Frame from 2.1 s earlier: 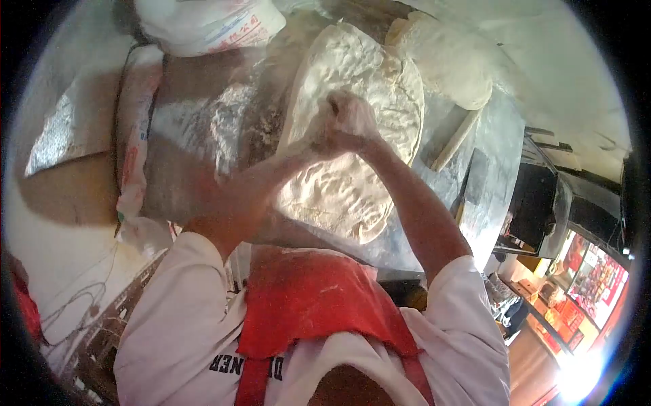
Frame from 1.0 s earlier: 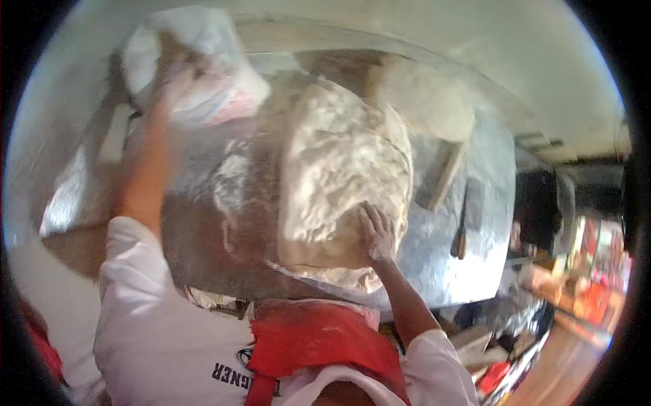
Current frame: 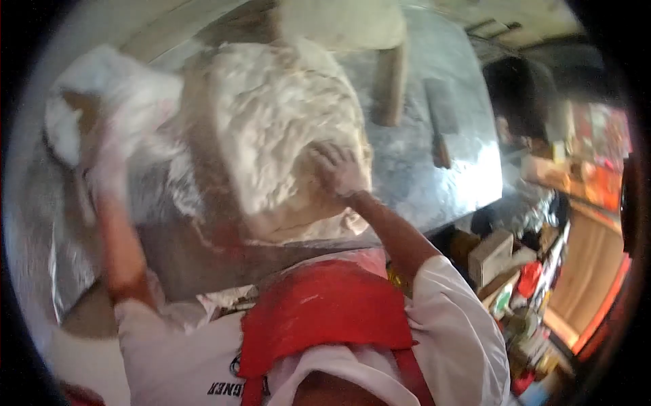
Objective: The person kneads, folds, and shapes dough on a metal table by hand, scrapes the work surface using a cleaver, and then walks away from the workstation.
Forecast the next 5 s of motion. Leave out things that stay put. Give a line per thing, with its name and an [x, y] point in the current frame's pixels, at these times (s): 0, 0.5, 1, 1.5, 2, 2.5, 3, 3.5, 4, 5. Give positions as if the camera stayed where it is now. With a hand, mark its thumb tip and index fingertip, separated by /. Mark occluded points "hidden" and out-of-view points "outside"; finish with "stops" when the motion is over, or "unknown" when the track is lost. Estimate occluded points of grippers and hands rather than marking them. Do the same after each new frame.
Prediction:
large slab of white dough: [290, 140] [294, 143] [295, 145] [280, 130] [279, 132] [286, 131] [283, 123] [280, 122] [286, 133] [302, 161]
right hand: [318, 178]/[312, 154] [375, 222]/[375, 212] [367, 211]/[368, 200] [229, 117]/[224, 96] [229, 161]/[221, 149] [298, 146]/[289, 126] [258, 93]/[248, 76] [309, 57]/[319, 43] [306, 55]/[315, 55] [301, 133]/[296, 106]

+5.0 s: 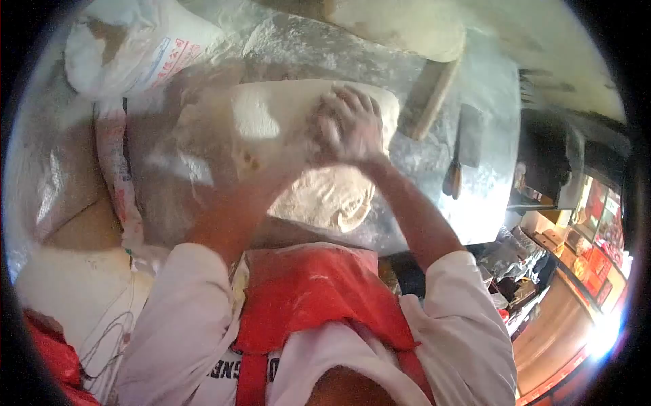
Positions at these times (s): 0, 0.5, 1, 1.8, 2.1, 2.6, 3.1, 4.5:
large slab of white dough: [315, 150] [311, 147] [275, 161] [282, 143] [281, 149] [290, 127] [302, 128] [302, 143]
left hand: [331, 132]/[335, 116] [345, 145]/[344, 110] [249, 130]/[279, 108] [279, 150]/[261, 127] [239, 171]/[215, 152] [229, 68]/[217, 43] [291, 22]/[292, 17] [318, 144]/[311, 109]
right hand: [324, 124]/[327, 95] [319, 123]/[319, 91] [279, 121]/[275, 91] [266, 178]/[249, 157] [282, 154]/[285, 114] [321, 130]/[337, 101] [327, 134]/[338, 105] [297, 128]/[293, 99]

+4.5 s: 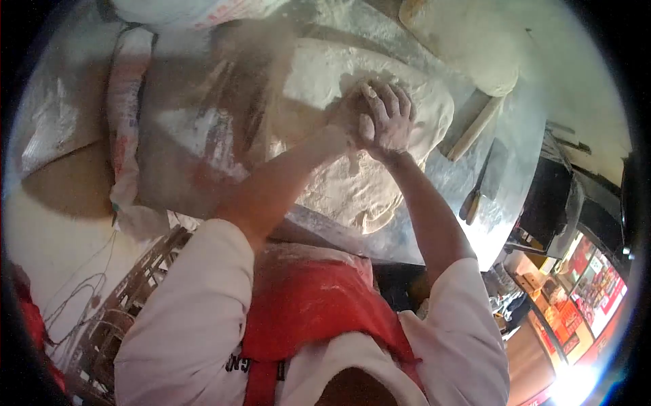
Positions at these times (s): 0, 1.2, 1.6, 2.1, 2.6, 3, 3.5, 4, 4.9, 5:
large slab of white dough: [354, 132] [352, 130] [361, 126] [354, 131] [350, 177] [344, 188] [336, 185] [338, 178] [363, 127] [382, 91]
left hand: [367, 138]/[368, 101] [349, 117]/[352, 96] [378, 105]/[382, 87] [357, 43]/[356, 30] [324, 206]/[332, 178] [309, 225]/[310, 208] [311, 192]/[320, 165] [313, 177]/[319, 146] [307, 124]/[306, 104] [345, 70]/[342, 48]
right hand: [357, 116]/[364, 85] [322, 116]/[319, 88] [350, 105]/[353, 76] [405, 66]/[400, 53] [388, 207]/[403, 197] [364, 248]/[375, 239] [354, 217]/[376, 183] [359, 216]/[376, 184] [400, 185]/[426, 151] [438, 133]/[447, 114]

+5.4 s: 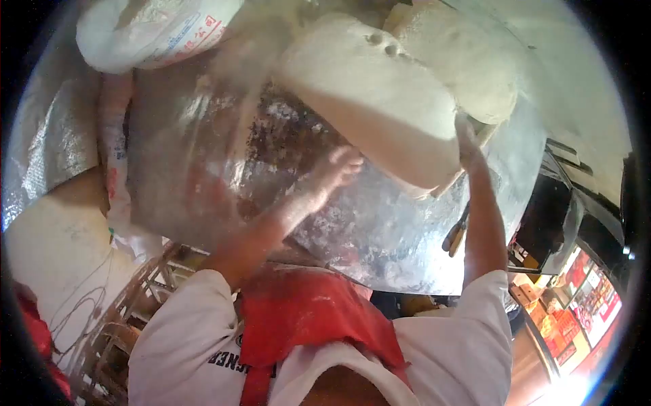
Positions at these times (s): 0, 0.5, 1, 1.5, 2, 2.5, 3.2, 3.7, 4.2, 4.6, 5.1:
large slab of white dough: [371, 101] [321, 132] [323, 147] [324, 143] [318, 153] [319, 146] stops
left hand: [357, 148]/[353, 144] [267, 197]/[264, 186] [360, 167]/[372, 131] [362, 173]/[374, 139] [351, 197]/[365, 166] [264, 263]/[280, 242] [259, 161]/[244, 133] [208, 80]/[207, 67] [245, 71]/[248, 50] [374, 246]/[381, 216] [390, 321]/[382, 320]
right hand: [453, 113]/[438, 114] [342, 220]/[335, 210] [342, 154]/[361, 118] [345, 155]/[350, 122] [335, 192]/[341, 163] [385, 260]/[407, 250] [378, 211]/[406, 201] [378, 209]/[407, 200] unknown

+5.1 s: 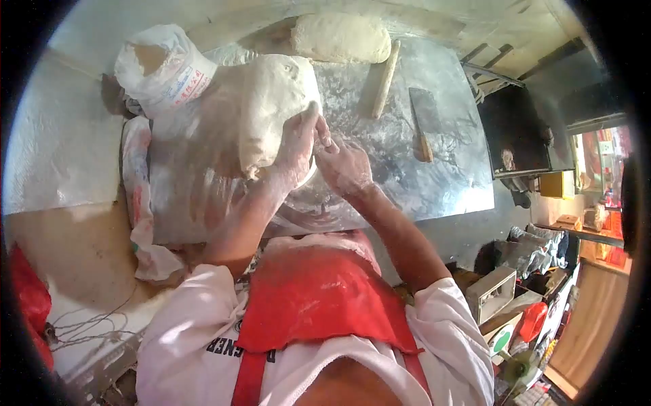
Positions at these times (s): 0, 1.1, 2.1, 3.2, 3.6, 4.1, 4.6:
left hand: [318, 109]/[324, 127] [327, 96]/[311, 77] [317, 115]/[322, 107] [314, 102]/[319, 103] [331, 143]/[316, 104] [294, 101]/[293, 90] [275, 73]/[298, 81]
right hand: [322, 155]/[315, 142] [303, 128]/[305, 98] [301, 132]/[305, 98] [295, 134]/[295, 103] [315, 127]/[316, 103] [297, 108]/[303, 93] [297, 140]/[311, 124]

